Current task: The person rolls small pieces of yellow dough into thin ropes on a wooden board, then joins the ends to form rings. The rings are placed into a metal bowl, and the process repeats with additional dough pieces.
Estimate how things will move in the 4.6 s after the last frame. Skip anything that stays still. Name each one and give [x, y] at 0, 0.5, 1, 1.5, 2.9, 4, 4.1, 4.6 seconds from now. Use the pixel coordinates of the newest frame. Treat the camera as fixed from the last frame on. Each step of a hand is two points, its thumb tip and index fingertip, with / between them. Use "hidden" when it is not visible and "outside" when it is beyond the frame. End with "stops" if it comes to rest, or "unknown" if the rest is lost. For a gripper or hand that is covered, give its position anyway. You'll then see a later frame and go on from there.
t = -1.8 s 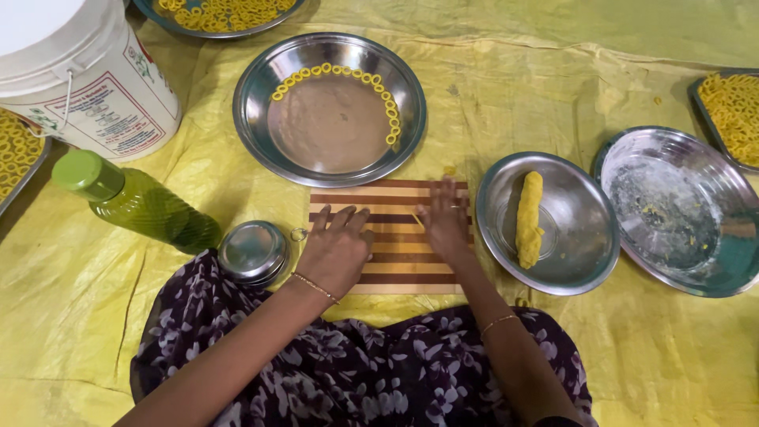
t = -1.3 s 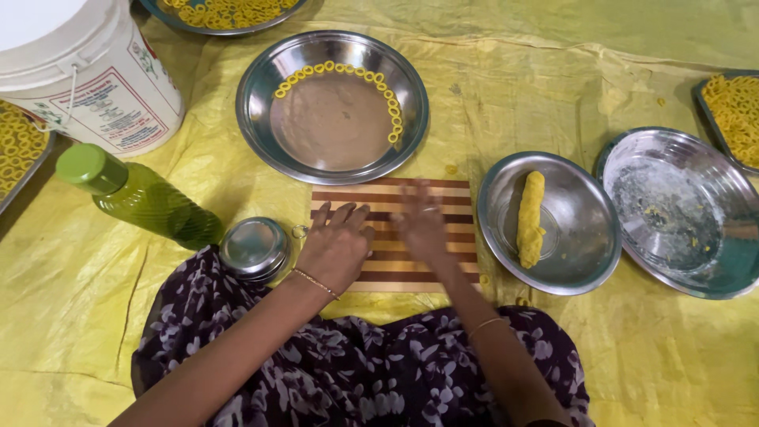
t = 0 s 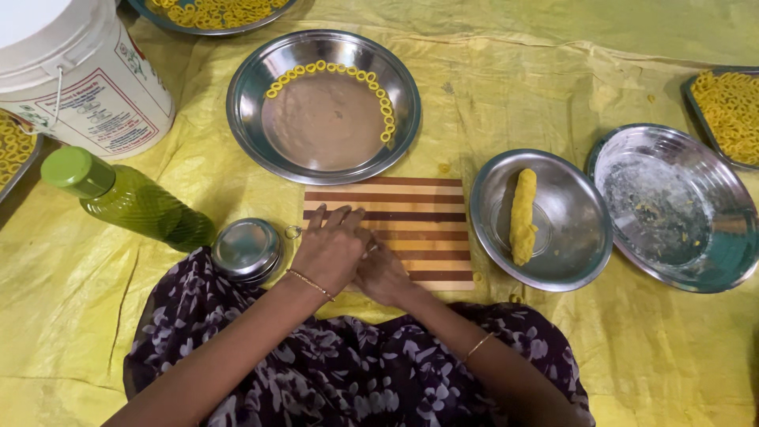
thin yellow dough rope / ring: hidden [403, 221] hidden hidden [405, 226] [408, 231] [398, 234] [378, 231]
right hand: [352, 271]/[360, 249] [404, 208]/[416, 179] [365, 255]/[362, 231] [369, 251]/[371, 229] [419, 209]/[424, 201] [410, 215]/[403, 217] [401, 221]/[392, 221] [390, 237]/[382, 223]

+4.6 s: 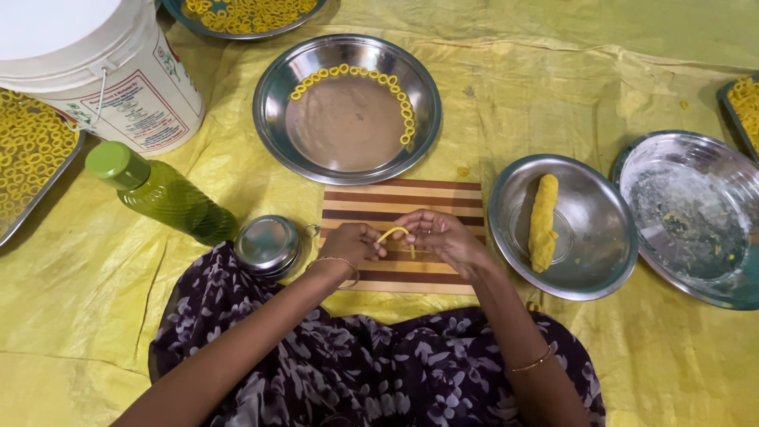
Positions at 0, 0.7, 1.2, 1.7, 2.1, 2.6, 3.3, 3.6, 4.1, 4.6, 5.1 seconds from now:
thin yellow dough rope / ring: [396, 230] [392, 234] [391, 242] [396, 243] [398, 244] [400, 246] [394, 238] stops
left hand: [378, 243]/[383, 242] [378, 231]/[371, 236] [384, 236]/[380, 235] [385, 239]/[385, 231] [384, 241]/[387, 232] [386, 239]/[385, 236] [388, 234]/[387, 237] [387, 233]/[389, 236] [385, 233]/[387, 236] [387, 234]/[389, 236] [391, 235]/[390, 240]
right hand: [408, 236]/[400, 223] [406, 235]/[398, 226] [398, 238]/[400, 223] [399, 234]/[403, 221] [401, 233]/[402, 220] [401, 232]/[402, 220] [418, 231]/[416, 224] [400, 232]/[394, 220] [399, 232]/[397, 225] [397, 231]/[396, 224] [422, 222]/[416, 215]

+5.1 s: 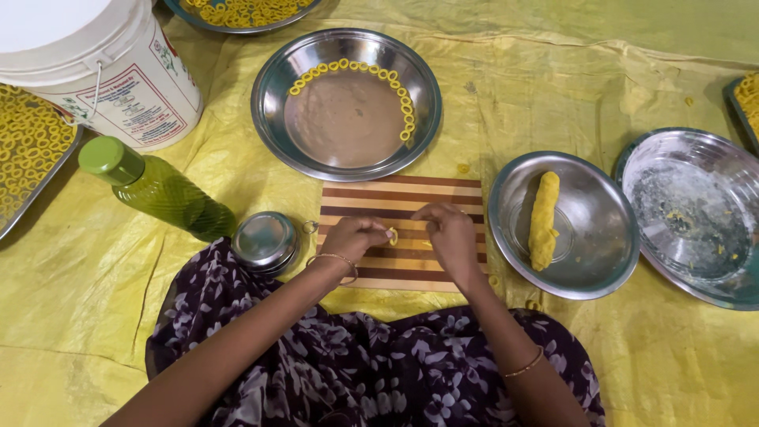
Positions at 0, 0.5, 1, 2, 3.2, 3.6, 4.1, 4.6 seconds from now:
left hand: [390, 234]/[389, 239] [387, 233]/[389, 237] [387, 232]/[388, 235] [383, 229]/[379, 227] [383, 232]/[377, 233] [383, 230]/[380, 230] [381, 231]/[381, 228] [373, 234]/[375, 226]
right hand: [422, 221]/[415, 214] [432, 229]/[429, 224] [423, 232]/[423, 227] [399, 236]/[394, 227] [398, 233]/[392, 224] stops

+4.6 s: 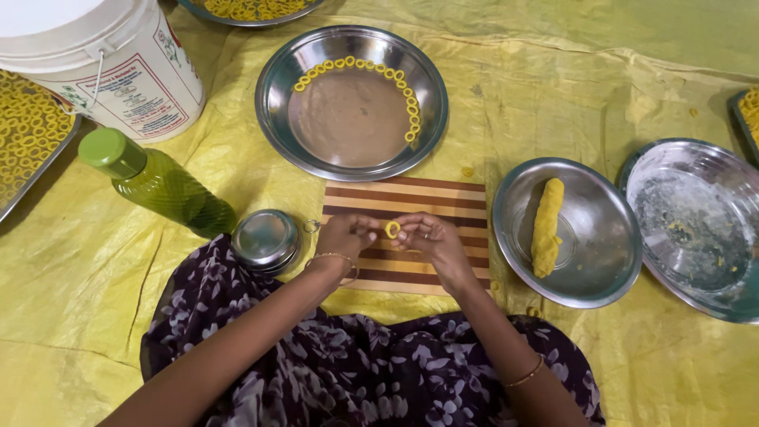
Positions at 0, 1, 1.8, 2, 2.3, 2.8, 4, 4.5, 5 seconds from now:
thin yellow dough rope / ring: [393, 229] [408, 144] stops
short yellow dough rope / ring: hidden [430, 244] [431, 249] [432, 249] [405, 254] stops
left hand: [376, 235]/[378, 227] [394, 266]/[399, 258] [390, 261]/[396, 256] [388, 257]/[394, 256] [384, 251]/[386, 244] [391, 267]/[397, 264] [393, 254]/[398, 249] stops
right hand: [402, 235]/[397, 222] [417, 146]/[406, 140] [452, 242]/[449, 232] [448, 252]/[448, 246] [423, 258]/[425, 252] [422, 252]/[416, 240] [413, 255]/[417, 243] [417, 252]/[416, 237] [410, 256]/[405, 247]

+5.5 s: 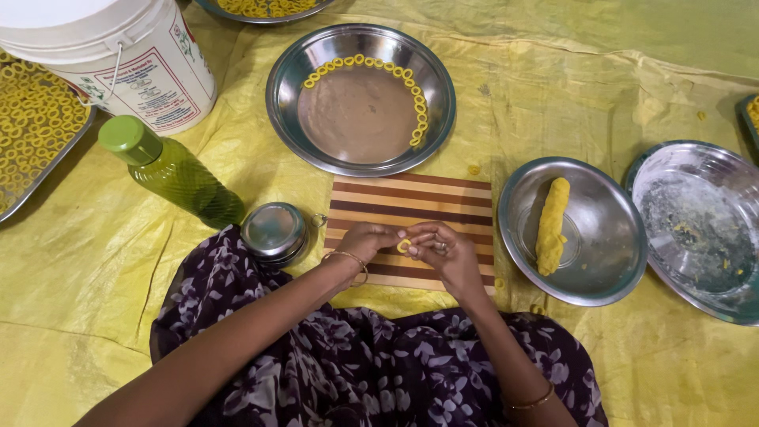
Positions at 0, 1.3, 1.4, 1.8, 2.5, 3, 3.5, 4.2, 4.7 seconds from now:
short yellow dough rope / ring: [404, 246] [403, 240] [402, 242] [417, 173] [409, 151] stops
left hand: [403, 234]/[401, 245] [395, 247]/[396, 239] [395, 245]/[397, 234] [397, 260]/[401, 256] [397, 261]/[403, 258] [393, 263]/[399, 260] [394, 263]/[401, 260] [400, 274]/[411, 268] [403, 275]/[414, 270]
right hand: [413, 249]/[410, 233] [404, 239]/[398, 231] [404, 241]/[397, 232] [420, 174]/[413, 168] [426, 152]/[409, 144] [436, 226]/[430, 219] [563, 237]/[560, 231] [548, 250]/[568, 247] [565, 261]/[570, 249]

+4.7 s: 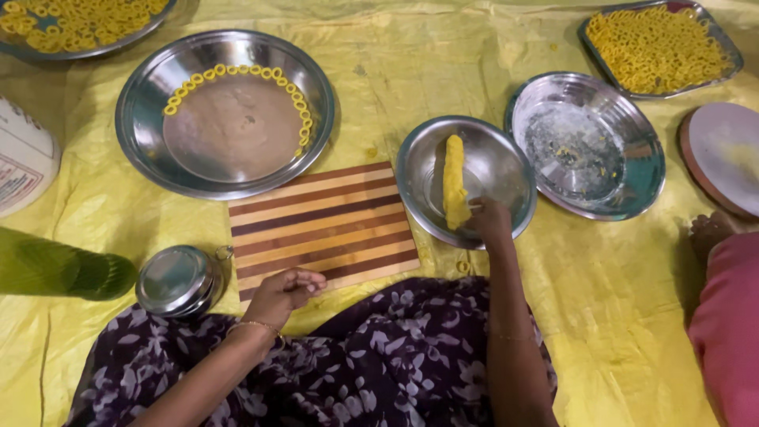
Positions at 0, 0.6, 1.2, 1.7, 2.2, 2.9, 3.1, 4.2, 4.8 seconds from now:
small pinch of yellow dough: hidden hidden hidden hidden hidden [461, 210] [447, 197] hidden hidden
left hand: [312, 291]/[322, 282] [304, 292]/[314, 282] [302, 292]/[313, 282] [301, 291]/[312, 283] [302, 287]/[311, 281] [293, 273]/[300, 263] [274, 247]/[290, 245] [241, 234]/[289, 202] [234, 212]/[279, 184]
right hand: [466, 219]/[468, 206] [463, 215]/[467, 212] [463, 216]/[466, 217] [463, 209]/[465, 212] [459, 212]/[463, 215] [463, 209]/[466, 205] [445, 202]/[444, 191] [271, 236]/[280, 172] [270, 224]/[283, 157]

